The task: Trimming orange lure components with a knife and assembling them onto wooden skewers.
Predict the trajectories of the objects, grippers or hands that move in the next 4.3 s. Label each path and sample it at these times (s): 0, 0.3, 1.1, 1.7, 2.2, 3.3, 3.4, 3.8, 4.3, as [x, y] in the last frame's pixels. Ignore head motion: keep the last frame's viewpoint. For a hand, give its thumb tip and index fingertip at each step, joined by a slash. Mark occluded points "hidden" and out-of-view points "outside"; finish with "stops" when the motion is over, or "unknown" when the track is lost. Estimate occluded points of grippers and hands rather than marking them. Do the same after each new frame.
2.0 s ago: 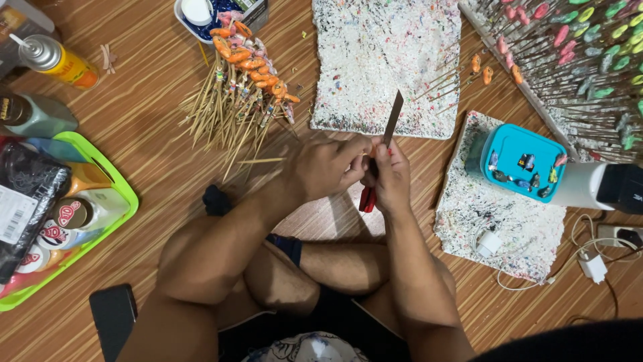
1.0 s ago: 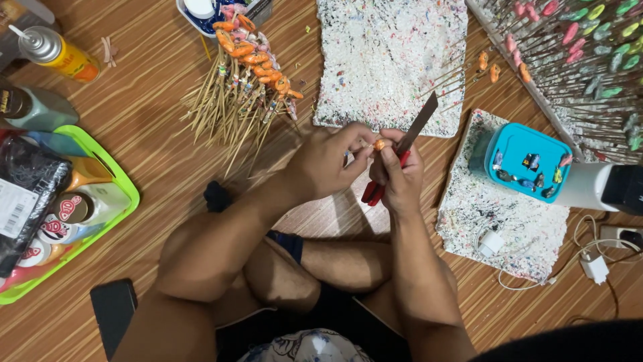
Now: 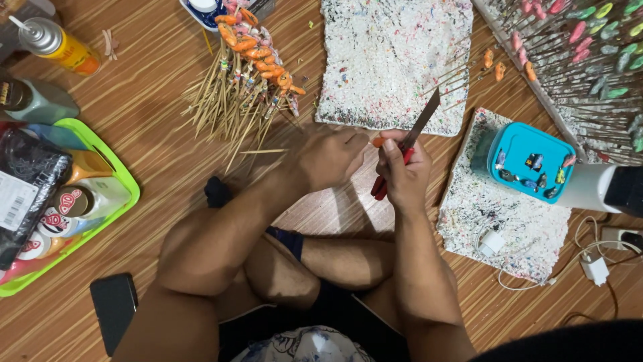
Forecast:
red-handled knife: [406, 146] [386, 161] [365, 166] [366, 160] [365, 162] [399, 150] stops
wooden skewer with orange lure: [311, 147] [298, 136] [297, 133] [304, 143] [306, 147] [323, 145] [322, 146] [321, 148] [327, 149]
left hand: [363, 149]/[363, 140] [351, 132]/[345, 125] [346, 125]/[342, 117] [344, 132]/[350, 121] [347, 139]/[350, 133] [365, 149]/[365, 136] [368, 150]/[365, 137] stops
right hand: [389, 140]/[386, 132] [399, 156]/[388, 121] [373, 159]/[371, 123] [375, 149]/[380, 115] [372, 148]/[376, 119] [387, 139]/[378, 135] [389, 139]/[381, 135] [386, 140]/[379, 136] [392, 138]/[385, 134]

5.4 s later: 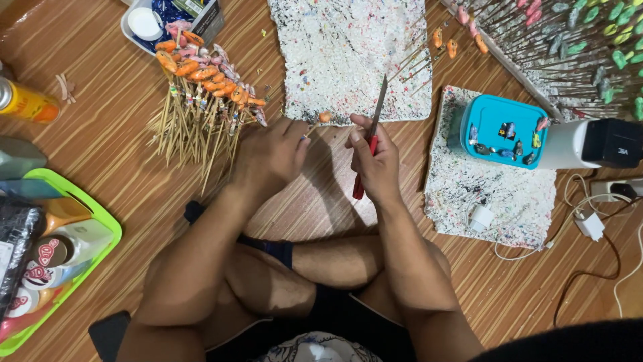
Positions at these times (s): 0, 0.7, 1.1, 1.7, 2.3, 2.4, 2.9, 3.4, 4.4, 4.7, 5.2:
red-handled knife: [371, 137] [370, 137] [371, 137] [371, 137] [376, 137] [379, 136] [410, 119] [429, 96] [443, 77] [443, 79] [443, 105]
wooden skewer with orange lure: [273, 154] [214, 136] [213, 134] hidden hidden hidden hidden hidden hidden hidden hidden
wooden skewer with orange lure: [414, 59] [414, 59] [414, 59] [414, 59] [414, 59] [414, 59] [414, 59] [414, 59] [404, 58] [406, 52] [351, 103]
left hand: [305, 141]/[303, 134] [233, 122]/[220, 113] [219, 117]/[209, 109] [273, 116]/[254, 116] [287, 119]/[281, 111] [290, 120]/[284, 112] [315, 115]/[311, 109] [382, 101]/[382, 86] [399, 65]/[398, 63] [400, 64]/[407, 65] [363, 99]/[366, 106]
right hand: [356, 133]/[356, 116] [355, 135]/[354, 120] [355, 135]/[354, 120] [356, 134]/[355, 119] [361, 134]/[360, 119] [363, 134]/[362, 119] [395, 115]/[394, 102] [407, 107]/[427, 78] [422, 103]/[444, 72] [421, 104]/[443, 73] [419, 109]/[434, 85]

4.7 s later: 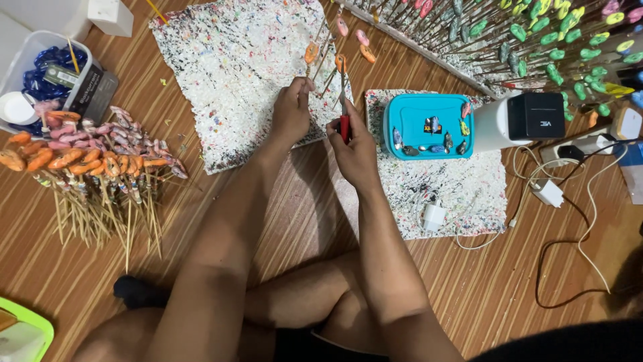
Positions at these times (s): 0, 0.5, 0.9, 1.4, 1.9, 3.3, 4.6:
red-handled knife: [344, 103] [338, 137] [300, 159] [293, 166] [280, 173] [270, 190] [254, 213]
wooden skewer with orange lure: [305, 80] [247, 155] [226, 195] [208, 209] [192, 218] [158, 217] [141, 210]
left hand: [305, 92]/[313, 91] [261, 145]/[270, 149] [224, 202]/[239, 193] [248, 202]/[250, 182] [250, 201]/[248, 189] [227, 193]/[228, 183] [200, 181]/[198, 174]
right hand: [331, 132]/[342, 97] [316, 147]/[324, 118] [270, 178]/[278, 146] [260, 178]/[269, 177] [250, 185]/[260, 182] [272, 188]/[259, 158] [256, 212]/[246, 174]

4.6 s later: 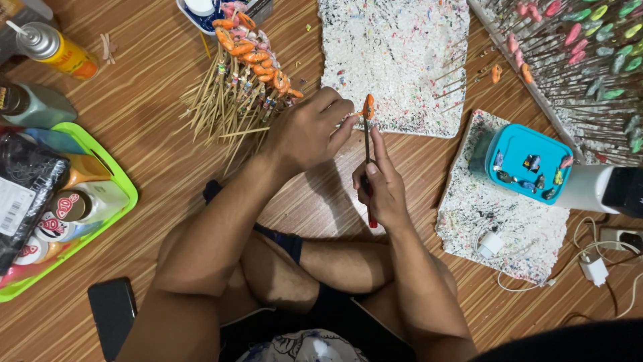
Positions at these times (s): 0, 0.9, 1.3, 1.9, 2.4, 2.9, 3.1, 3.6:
wooden skewer with orange lure: [297, 122] [314, 144] [311, 139] [304, 137] [305, 138] [302, 139] stops
left hand: [347, 118]/[347, 112] [366, 146]/[364, 143] [361, 132]/[363, 128] [353, 125]/[343, 123] [353, 131]/[342, 129] [346, 131]/[337, 135] [345, 134]/[337, 138] [340, 135]/[336, 132]
right hand: [373, 166]/[376, 130] [389, 151]/[402, 116] [383, 152]/[396, 118] [373, 157]/[386, 122] stops

